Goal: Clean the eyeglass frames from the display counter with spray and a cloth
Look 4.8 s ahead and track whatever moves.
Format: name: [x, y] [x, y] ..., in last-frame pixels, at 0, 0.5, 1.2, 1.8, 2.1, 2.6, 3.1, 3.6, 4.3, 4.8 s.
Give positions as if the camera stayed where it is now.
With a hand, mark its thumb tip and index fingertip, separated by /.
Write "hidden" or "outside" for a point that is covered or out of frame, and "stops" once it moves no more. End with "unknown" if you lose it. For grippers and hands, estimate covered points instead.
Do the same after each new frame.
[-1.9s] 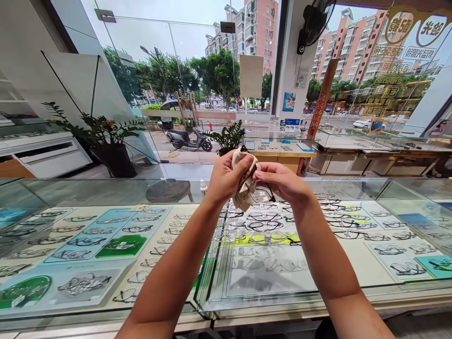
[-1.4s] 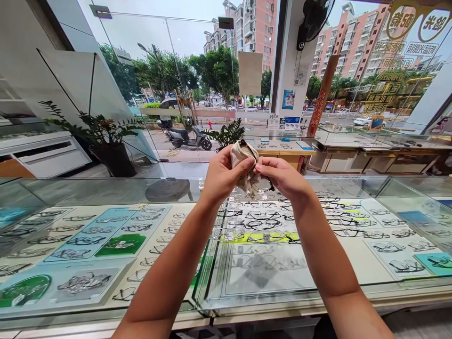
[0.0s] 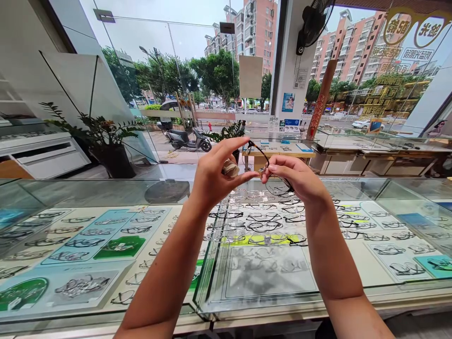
beige cleaning cloth: [230, 169] [223, 166] [208, 163] [209, 163] [209, 163] [207, 162] [208, 161] [208, 161] [203, 160] [204, 159]
black browline eyeglasses: [266, 168] [263, 160] [252, 150] [252, 144] [252, 144] [251, 143] [251, 144] [251, 144] [243, 141] [247, 142]
left hand: [260, 178]/[250, 139] [257, 177]/[236, 141] [247, 164]/[217, 133] [246, 159]/[216, 136] [247, 158]/[216, 137] [247, 157]/[216, 137] [248, 157]/[216, 137] [247, 156]/[216, 137] [236, 152]/[210, 135] [243, 154]/[212, 136]
right hand: [266, 166]/[270, 175] [288, 152]/[292, 157] [300, 154]/[303, 156] [297, 151]/[299, 156] [297, 147]/[298, 156] [294, 155]/[295, 159] [293, 157]/[292, 159] [288, 157]/[287, 158] [282, 155]/[286, 157] [284, 151]/[287, 154]

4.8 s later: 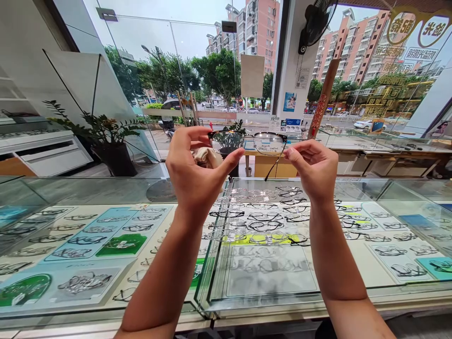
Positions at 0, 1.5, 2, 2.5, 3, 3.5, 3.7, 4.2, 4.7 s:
beige cleaning cloth: [207, 158] [213, 161] [218, 162] [221, 163] [222, 165] [221, 165] [222, 167] [237, 183] [240, 186]
black browline eyeglasses: [249, 141] [252, 144] [256, 146] [259, 143] [261, 146] [260, 147] [258, 148] [262, 147] [262, 145]
left hand: [245, 153]/[215, 134] [250, 156]/[221, 137] [254, 162]/[222, 136] [252, 160]/[222, 131] [256, 166]/[222, 134] [258, 165]/[225, 132] [255, 159]/[223, 134] [253, 154]/[226, 138] [244, 149]/[228, 138]
right hand: [286, 150]/[289, 154] [291, 147]/[290, 154] [292, 143]/[285, 154] [296, 142]/[293, 142] [299, 140]/[295, 138] [297, 141]/[297, 143] [294, 141]/[293, 145] [295, 142]/[297, 147] [291, 146]/[283, 145]

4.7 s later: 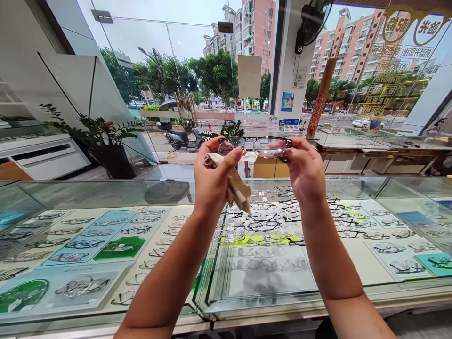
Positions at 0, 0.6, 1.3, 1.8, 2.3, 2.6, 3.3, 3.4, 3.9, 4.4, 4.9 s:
beige cleaning cloth: [236, 186] [245, 218] [249, 224] [219, 191] [219, 197] [217, 198] [230, 201] [233, 203] [232, 203] [236, 211] [236, 220]
black browline eyeglasses: [253, 146] [265, 149] hidden [320, 245] [310, 241] stops
thin black eyeglasses with tag: hidden hidden hidden hidden hidden hidden [296, 210] [295, 209] [268, 201] [257, 200] [252, 201]
left hand: [239, 150]/[223, 139] [257, 151]/[262, 173] [279, 166]/[275, 182] [229, 187]/[225, 190] [226, 192]/[223, 198] [225, 192]/[221, 198] [239, 198]/[237, 200] [241, 199]/[239, 202] [241, 200]/[237, 203] [244, 197]/[245, 204] [251, 203]/[249, 203]
right hand: [286, 146]/[278, 145] [263, 169]/[261, 164] [304, 175]/[301, 172] [306, 222]/[308, 222] [308, 228]/[305, 230] [309, 228]/[304, 232] [305, 215]/[301, 217] [306, 214]/[302, 217] [274, 198]/[269, 198] [264, 203]/[256, 200] [259, 208]/[250, 204]

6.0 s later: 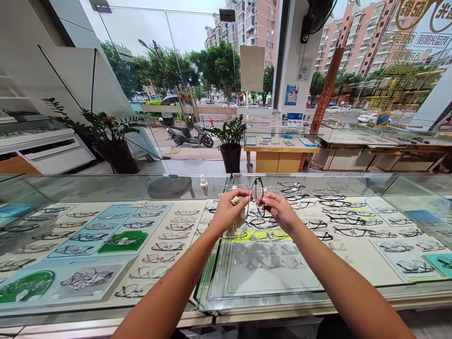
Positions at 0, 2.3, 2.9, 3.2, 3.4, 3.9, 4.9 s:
beige cleaning cloth: [238, 215] [220, 205] [208, 207] [201, 206] [190, 206] [186, 198] [186, 195]
thin black eyeglasses with tag: [258, 197] [276, 188] stops
small white spray bottle: [204, 186] [204, 186] [202, 186] [195, 185] [183, 183] [168, 175] [158, 175]
left hand: [250, 197]/[250, 197] [215, 180]/[196, 177] [204, 182]/[207, 184] [198, 181]/[199, 183] [194, 185]/[186, 180] [186, 185]/[164, 173] [180, 177]/[154, 169]
right hand: [262, 199]/[262, 203] [290, 181]/[290, 181] [286, 183]/[286, 184] stops

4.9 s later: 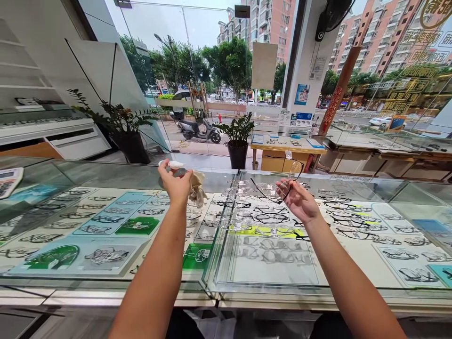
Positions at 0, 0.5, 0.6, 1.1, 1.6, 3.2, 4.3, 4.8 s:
beige cleaning cloth: [197, 186] [193, 193] [192, 195] [184, 211] [184, 211] [184, 211] hidden [191, 200]
thin black eyeglasses with tag: [282, 186] [286, 185] [287, 185] [283, 187] [267, 198] [275, 191] [277, 191] [279, 189]
small white spray bottle: [174, 166] [191, 162] [194, 162] [240, 185] [241, 190] [208, 183] stops
right hand: [293, 183]/[292, 183] [294, 182]/[294, 183] [294, 182]/[293, 184] [286, 187]/[284, 187] [266, 198]/[267, 202] [276, 190]/[275, 192] [276, 189]/[276, 192] [279, 187]/[280, 190]

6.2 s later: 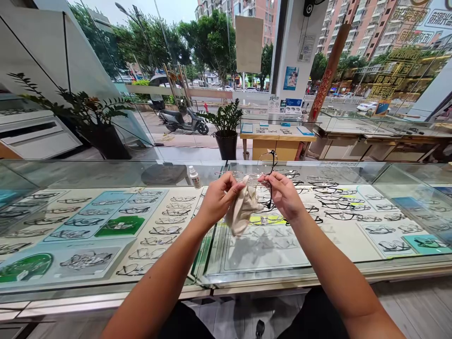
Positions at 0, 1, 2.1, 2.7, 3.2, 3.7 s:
beige cleaning cloth: [242, 207] [245, 217] [253, 213] [259, 213] [253, 215] [245, 208]
thin black eyeglasses with tag: [268, 179] [256, 187] [268, 177] [265, 179] [262, 180] [259, 173]
left hand: [244, 183]/[233, 192] [238, 180]/[229, 191] [256, 190]/[250, 190] [266, 205]/[262, 204] [257, 189]/[260, 194] [255, 190]/[254, 188]
right hand: [269, 177]/[267, 181] [257, 183]/[257, 188] [265, 181]/[264, 184] [263, 183]/[263, 187] [259, 188]/[259, 194] [270, 174]/[261, 183]

